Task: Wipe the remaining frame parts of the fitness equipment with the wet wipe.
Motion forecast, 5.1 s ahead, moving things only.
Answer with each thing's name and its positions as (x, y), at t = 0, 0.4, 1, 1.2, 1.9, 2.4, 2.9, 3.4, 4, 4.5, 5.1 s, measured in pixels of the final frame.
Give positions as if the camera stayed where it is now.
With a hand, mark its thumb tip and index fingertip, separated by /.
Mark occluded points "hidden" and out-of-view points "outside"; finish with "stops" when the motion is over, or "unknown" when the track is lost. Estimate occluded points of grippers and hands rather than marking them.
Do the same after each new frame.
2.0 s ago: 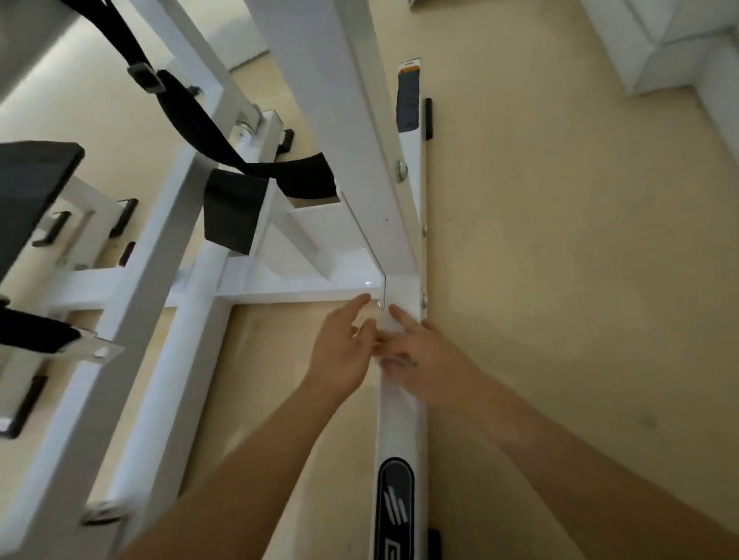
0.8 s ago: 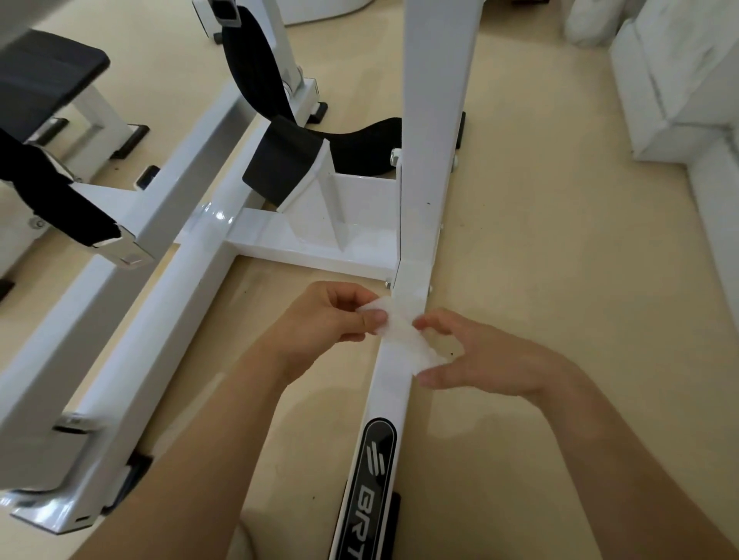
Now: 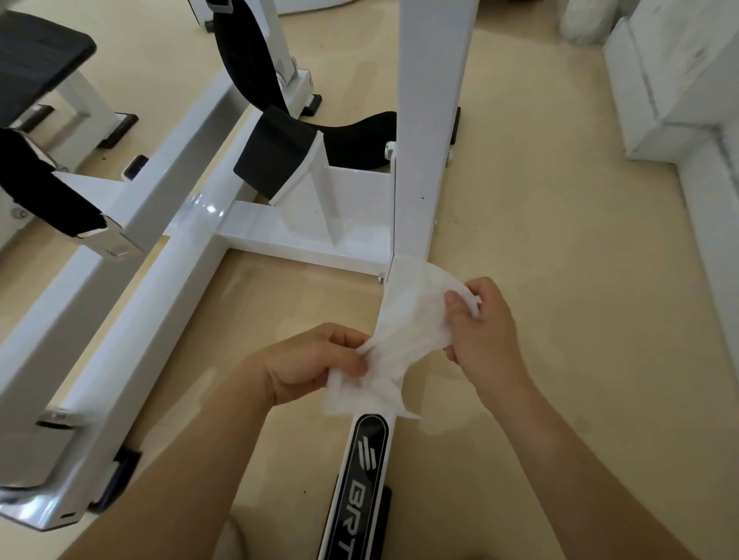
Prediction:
white wet wipe: (398, 338) (389, 349) (394, 298) (397, 284) (411, 258) (402, 281) (426, 218) (485, 23) outside outside (467, 96)
left hand: (368, 376)/(390, 371) (354, 341)/(333, 320) (363, 357)/(390, 326) (374, 339)/(386, 315) (414, 308)/(414, 275) (400, 297)/(387, 267) (419, 234)/(429, 198) (409, 135)/(490, 29) outside outside (465, 139)/(501, 89)
right hand: (452, 290)/(453, 302) (450, 345)/(476, 334) (370, 307)/(378, 281) (383, 287)/(376, 269) (411, 291)/(420, 258) (417, 287)/(419, 274) (446, 198)/(442, 184) (472, 30)/(452, 21) outside outside (444, 166)/(446, 118)

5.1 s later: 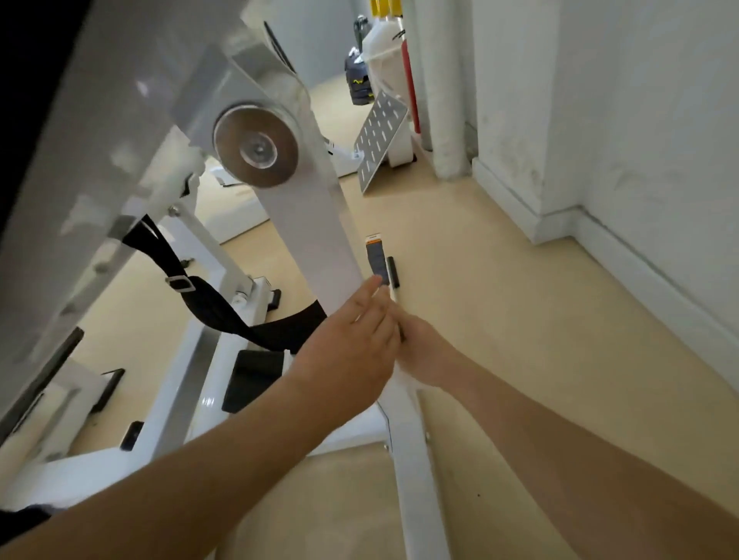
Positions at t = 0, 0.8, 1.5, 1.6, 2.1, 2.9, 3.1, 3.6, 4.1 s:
white wet wipe: (386, 297) (419, 401) (427, 511) (420, 487) (432, 548) outside outside outside outside
left hand: (395, 347)/(404, 298) (407, 464)/(412, 425) (418, 503)/(408, 468) (409, 497)/(409, 467) (398, 529)/(400, 501) outside outside outside outside
right hand: (394, 340)/(379, 302) (410, 442)/(410, 412) (419, 524)/(438, 476) (406, 492)/(419, 456) outside outside outside outside outside

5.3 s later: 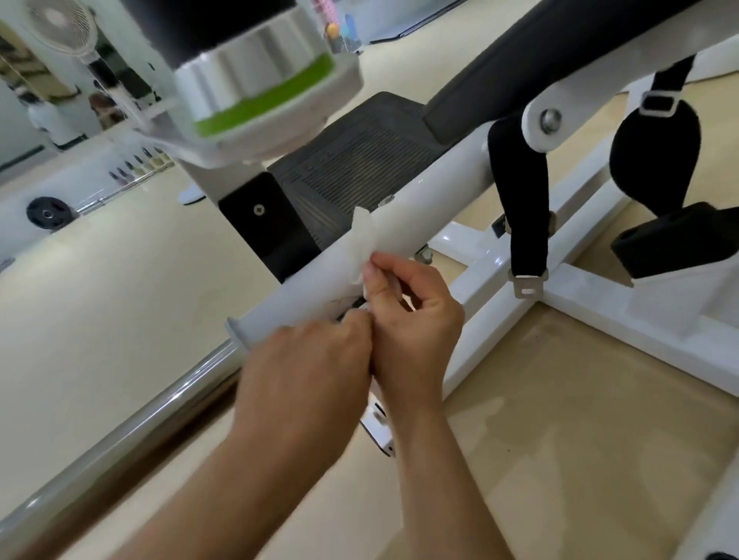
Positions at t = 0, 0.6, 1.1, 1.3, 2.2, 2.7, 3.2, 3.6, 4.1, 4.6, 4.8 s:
white wet wipe: (367, 254) (402, 271) (518, 223) (605, 195) outside hidden hidden hidden hidden hidden hidden
left hand: (341, 377)/(352, 360) (395, 245)/(397, 234) (529, 233)/(513, 185) (633, 214)/(600, 166) outside unknown
right hand: (369, 268)/(372, 260) (382, 262)/(379, 249) (525, 233)/(504, 222) (619, 182)/(600, 169) outside unknown

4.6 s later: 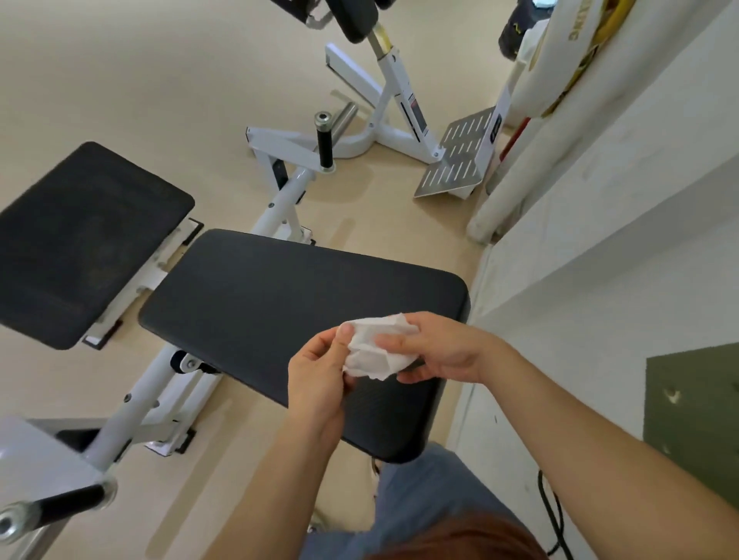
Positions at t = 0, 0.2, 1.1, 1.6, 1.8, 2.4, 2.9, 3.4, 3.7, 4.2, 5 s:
white wet wipe: (379, 346) (358, 301) (333, 216) (341, 181) (341, 196) (372, 264) (351, 317) (342, 346) (339, 331) (342, 341) (343, 353)
left hand: (349, 328)/(359, 333) (337, 285)/(346, 289) (328, 225)/(322, 212) (359, 187)/(354, 198) (352, 217)/(363, 212) (370, 289)/(386, 289) (359, 339)/(363, 336) (360, 342)/(353, 347) (355, 341)/(352, 337) (344, 343)/(341, 358) (343, 356)/(338, 360)
right hand: (374, 340)/(366, 336) (359, 299)/(351, 304) (332, 209)/(329, 215) (342, 177)/(343, 182) (338, 188)/(341, 193) (352, 243)/(353, 243) (337, 296)/(329, 297) (346, 349)/(325, 343) (354, 336)/(333, 336) (349, 330)/(333, 334) (345, 353)/(345, 349)

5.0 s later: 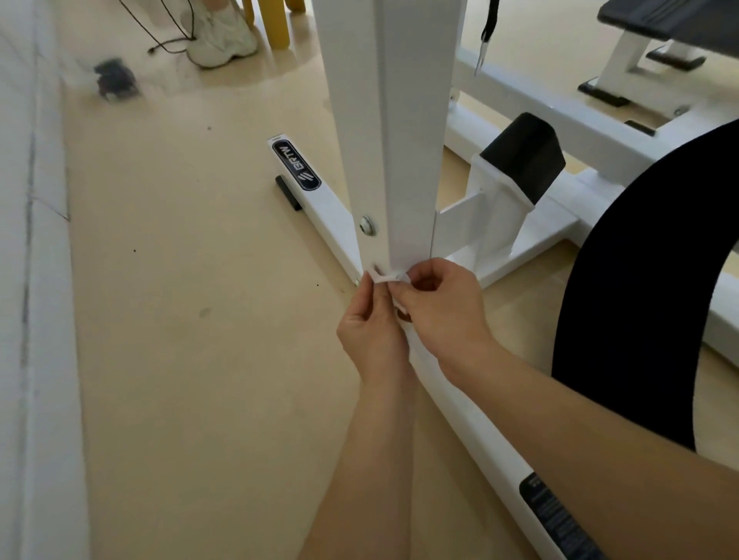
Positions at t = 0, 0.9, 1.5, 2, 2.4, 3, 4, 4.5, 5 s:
white wet wipe: (391, 281) (417, 320) (437, 331) (455, 394) (432, 358) (473, 400) (544, 490) outside (511, 465)
left hand: (387, 283)/(382, 266) (393, 353)/(413, 305) (431, 388)/(443, 347) (442, 412)/(460, 358) (415, 364)/(432, 323) (456, 409)/(485, 363) (507, 484)/(524, 479) (553, 514)/(563, 505) (495, 469)/(513, 439)
right hand: (386, 279)/(398, 284) (415, 338)/(411, 329) (422, 411)/(413, 384) (467, 434)/(446, 408) (575, 434)/(546, 412) (566, 456)/(554, 418) (565, 436)/(578, 406) outside (503, 483)/(532, 458)

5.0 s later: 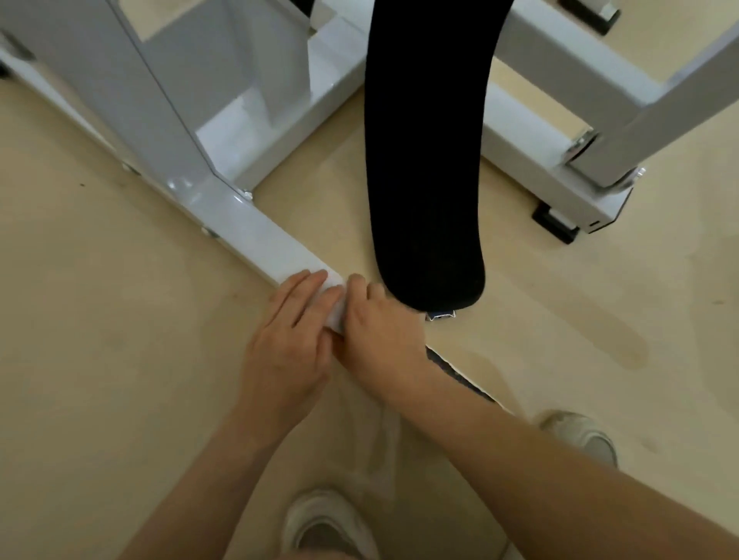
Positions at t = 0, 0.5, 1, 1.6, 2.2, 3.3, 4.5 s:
white wet wipe: (338, 309) (274, 240) (275, 144) outside (185, 136) (213, 157) (311, 75)
left hand: (313, 317)/(330, 286) (249, 309)/(269, 247) (254, 123)/(242, 99) outside (158, 44)/(154, 32) (195, 112)/(166, 126) (250, 95)/(285, 92)
right hand: (333, 326)/(356, 297) (272, 244)/(282, 250) (218, 99)/(238, 114) outside/(96, 4) (286, 107)/(261, 92) (221, 140)/(215, 156) (318, 71)/(314, 64)

